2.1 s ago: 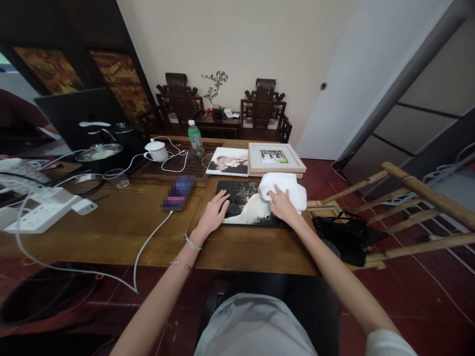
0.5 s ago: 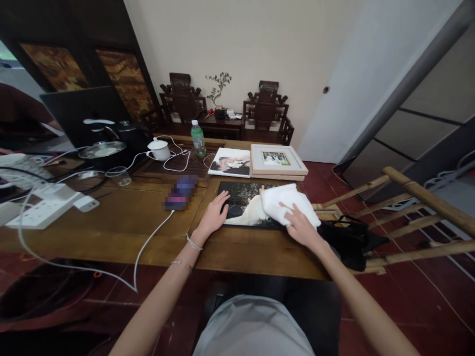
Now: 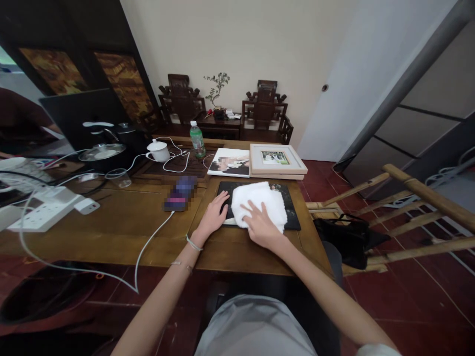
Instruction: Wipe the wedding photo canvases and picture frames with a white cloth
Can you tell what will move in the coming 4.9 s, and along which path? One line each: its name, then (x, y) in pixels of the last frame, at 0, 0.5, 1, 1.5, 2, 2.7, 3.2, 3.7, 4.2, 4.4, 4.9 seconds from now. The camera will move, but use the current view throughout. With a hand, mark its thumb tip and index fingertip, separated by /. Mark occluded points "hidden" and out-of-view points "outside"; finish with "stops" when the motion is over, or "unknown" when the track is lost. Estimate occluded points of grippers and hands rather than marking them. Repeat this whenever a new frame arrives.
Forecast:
white cleaning cloth: (259, 205) (288, 207) (251, 204) (273, 205) (304, 206) (350, 204) (299, 211) (291, 209) stops
wedding photo canvas with white back and wooden stand: (257, 205) (257, 205) (257, 205) (266, 197) (274, 189) (262, 206) (259, 208) (255, 206) stops
left hand: (227, 205)/(232, 196) (225, 199)/(225, 189) (192, 190)/(202, 188) (227, 202)/(235, 202) (232, 209)/(238, 205) (225, 199)/(230, 199) (224, 199)/(227, 199) (224, 204)/(218, 197) (222, 205)/(217, 198) (223, 205)/(221, 198) (223, 206)/(230, 196)
right hand: (255, 227)/(243, 222) (275, 225)/(270, 220) (236, 223)/(229, 219) unknown

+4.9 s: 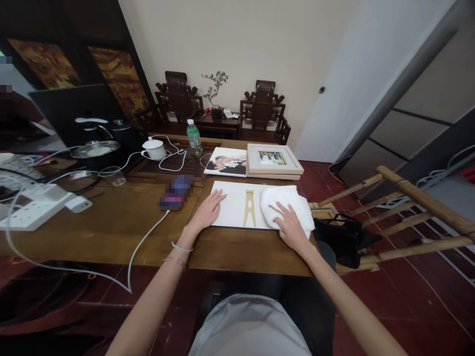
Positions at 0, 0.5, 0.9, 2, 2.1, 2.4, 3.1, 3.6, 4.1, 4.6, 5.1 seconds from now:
white cleaning cloth: (286, 210) (282, 210) (277, 191) (282, 214) (285, 221) (277, 195) (283, 212) (260, 201) (256, 192) (257, 220) (253, 191)
right hand: (287, 228)/(274, 227) (284, 230)/(269, 229) (275, 208)/(261, 202) (285, 236)/(269, 233) (289, 246)/(272, 243) (278, 213)/(265, 208) (286, 231)/(271, 228) (258, 221)/(242, 219) (252, 208)/(239, 204) (252, 240)/(238, 240) (249, 207)/(236, 202)

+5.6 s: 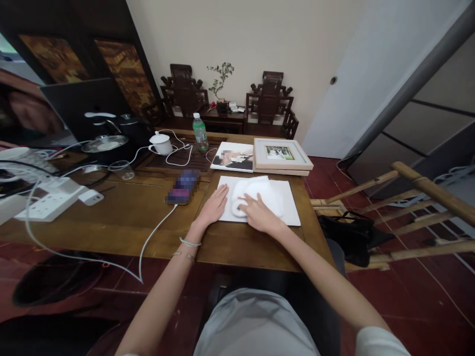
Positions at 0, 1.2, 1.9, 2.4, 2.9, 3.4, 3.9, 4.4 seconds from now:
white cleaning cloth: (257, 197) (239, 179) (293, 209) (283, 180) (294, 219) (283, 179) (294, 218) (283, 178)
right hand: (252, 214)/(238, 211) (229, 184)/(224, 184) (297, 229)/(281, 227) (283, 193)/(274, 194) (299, 241)/(283, 242) (284, 188)/(276, 189) (303, 239)/(289, 241) (284, 189)/(277, 190)

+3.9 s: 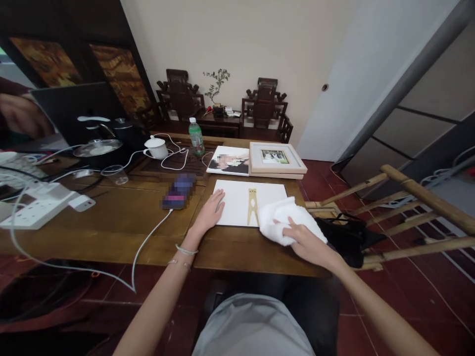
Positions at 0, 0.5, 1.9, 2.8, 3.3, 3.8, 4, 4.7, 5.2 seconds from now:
white cleaning cloth: (289, 221) (278, 181) (263, 223) (259, 221) (254, 188) (254, 217) (253, 190) (256, 204) (238, 181)
right hand: (298, 241)/(284, 244) (279, 192)/(272, 193) (262, 246)/(243, 243) (257, 243)/(240, 240) (247, 201)/(237, 197) (249, 236)/(236, 233) (245, 204)/(235, 199) (253, 218)/(243, 220) (230, 189)/(223, 189)

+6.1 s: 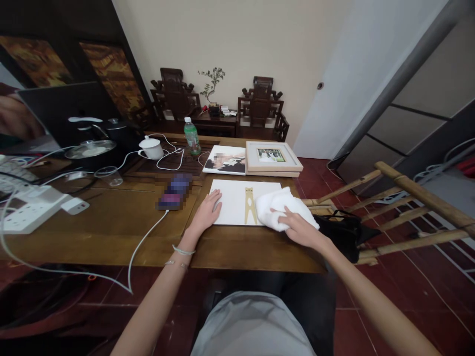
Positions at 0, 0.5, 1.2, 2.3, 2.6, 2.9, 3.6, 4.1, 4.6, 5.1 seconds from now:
white cleaning cloth: (284, 209) (277, 190) (271, 182) (265, 191) (262, 220) (255, 191) (253, 210) (244, 197) (249, 189) (242, 208)
left hand: (221, 202)/(225, 195) (221, 203)/(224, 195) (221, 203)/(224, 195) (221, 202)/(223, 195) (221, 202)/(224, 194) (221, 203)/(223, 195) (221, 202)/(224, 194) (219, 201)/(223, 191) (221, 201)/(225, 192) (214, 195)/(219, 186)
right hand: (291, 228)/(278, 230) (278, 203)/(269, 205) (274, 192)/(265, 194) (260, 202)/(248, 198) (261, 245)/(243, 245) (253, 205)/(242, 205) (246, 228)/(235, 228) (234, 217)/(224, 212) (242, 201)/(232, 199) (240, 225)/(230, 229)

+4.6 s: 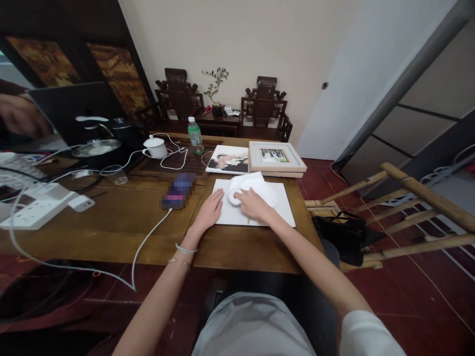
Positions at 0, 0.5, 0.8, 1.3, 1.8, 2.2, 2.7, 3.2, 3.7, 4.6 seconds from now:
white cleaning cloth: (252, 190) (245, 208) (251, 186) (260, 182) (288, 217) (278, 183) (290, 218) (279, 183) (287, 214) (286, 208)
right hand: (244, 201)/(234, 199) (243, 225)/(232, 229) (242, 193)/(235, 195) (253, 180)/(246, 181) (297, 237)/(291, 240) (277, 190)/(273, 191) (298, 238)/(291, 241) (277, 192)/(272, 193) (297, 231)/(294, 234) (295, 224)/(290, 226)

